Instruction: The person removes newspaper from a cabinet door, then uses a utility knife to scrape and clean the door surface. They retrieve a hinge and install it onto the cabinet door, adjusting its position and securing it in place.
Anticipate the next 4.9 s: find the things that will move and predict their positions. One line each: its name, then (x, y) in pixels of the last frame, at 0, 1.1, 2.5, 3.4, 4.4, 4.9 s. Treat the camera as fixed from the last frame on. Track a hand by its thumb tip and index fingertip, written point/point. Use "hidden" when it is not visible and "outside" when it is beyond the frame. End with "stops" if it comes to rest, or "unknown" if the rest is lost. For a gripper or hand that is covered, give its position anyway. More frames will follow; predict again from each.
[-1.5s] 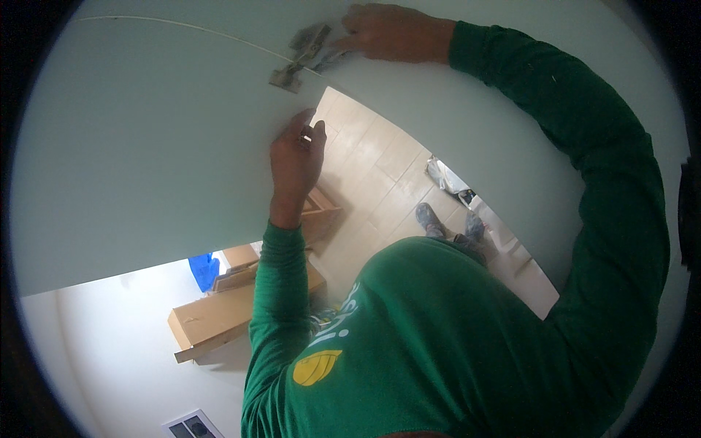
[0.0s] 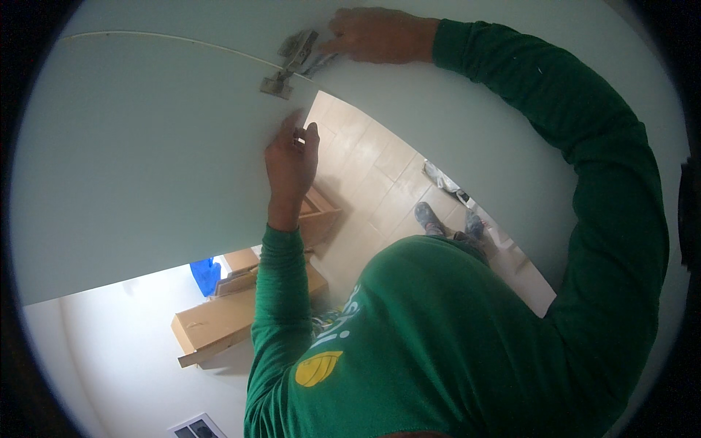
grey utility knife: (323, 60) (356, 25) (381, 13) stops
pale grey cabinet door: (148, 164) (133, 175) (162, 164) (183, 166) (212, 133) (144, 135)
left hand: (313, 128)/(302, 111) (302, 95)/(303, 70) (233, 242)/(202, 264) (182, 246)/(168, 259) (199, 220)/(178, 236) (203, 216)/(171, 233)
right hand: (346, 51)/(318, 44) (368, 29)/(355, 16) (320, 74)/(342, 68) (334, 72)/(314, 71) (322, 63)/(336, 48) (349, 36)/(360, 25)

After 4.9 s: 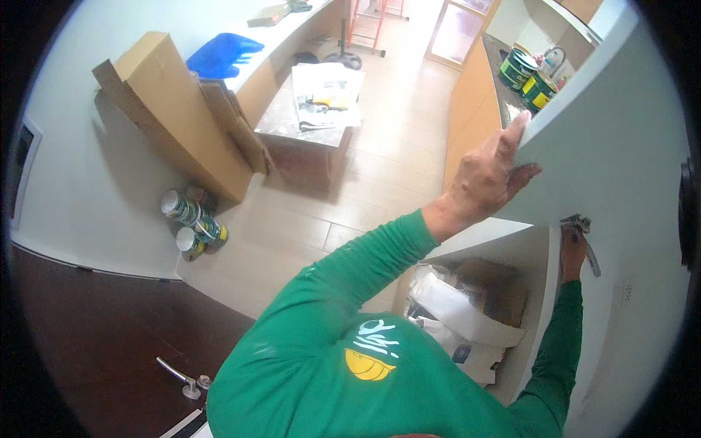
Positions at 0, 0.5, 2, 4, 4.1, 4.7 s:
pale grey cabinet door: (602, 126) (616, 129) (621, 122) (599, 120) (601, 121) (535, 92)
left hand: (534, 169)/(521, 111) (524, 179)/(515, 125) (509, 177)/(501, 130) (499, 174)/(490, 132) (499, 174)/(489, 131) (490, 153)/(483, 117)
right hand: (567, 225)/(568, 226) (565, 228)/(565, 229) (558, 227)/(557, 226) (555, 224)/(552, 228) (556, 224)/(553, 228) (552, 223)/(551, 221)

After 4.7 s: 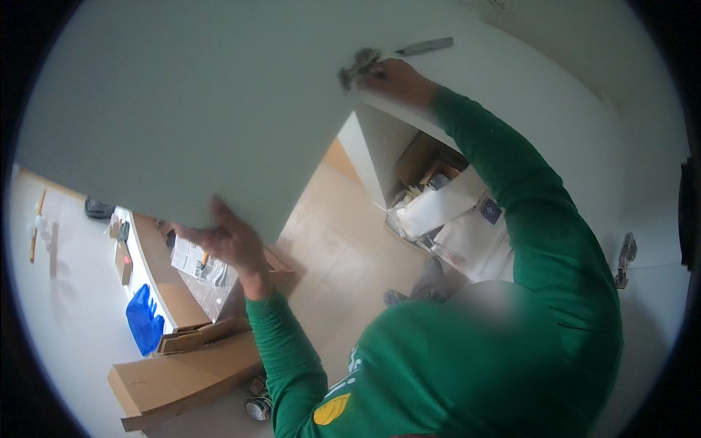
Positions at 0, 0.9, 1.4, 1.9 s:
pale grey cabinet door: (181, 99) (202, 84) (199, 90) (203, 85)
left hand: (211, 201)/(176, 202) (197, 195)/(166, 196) stops

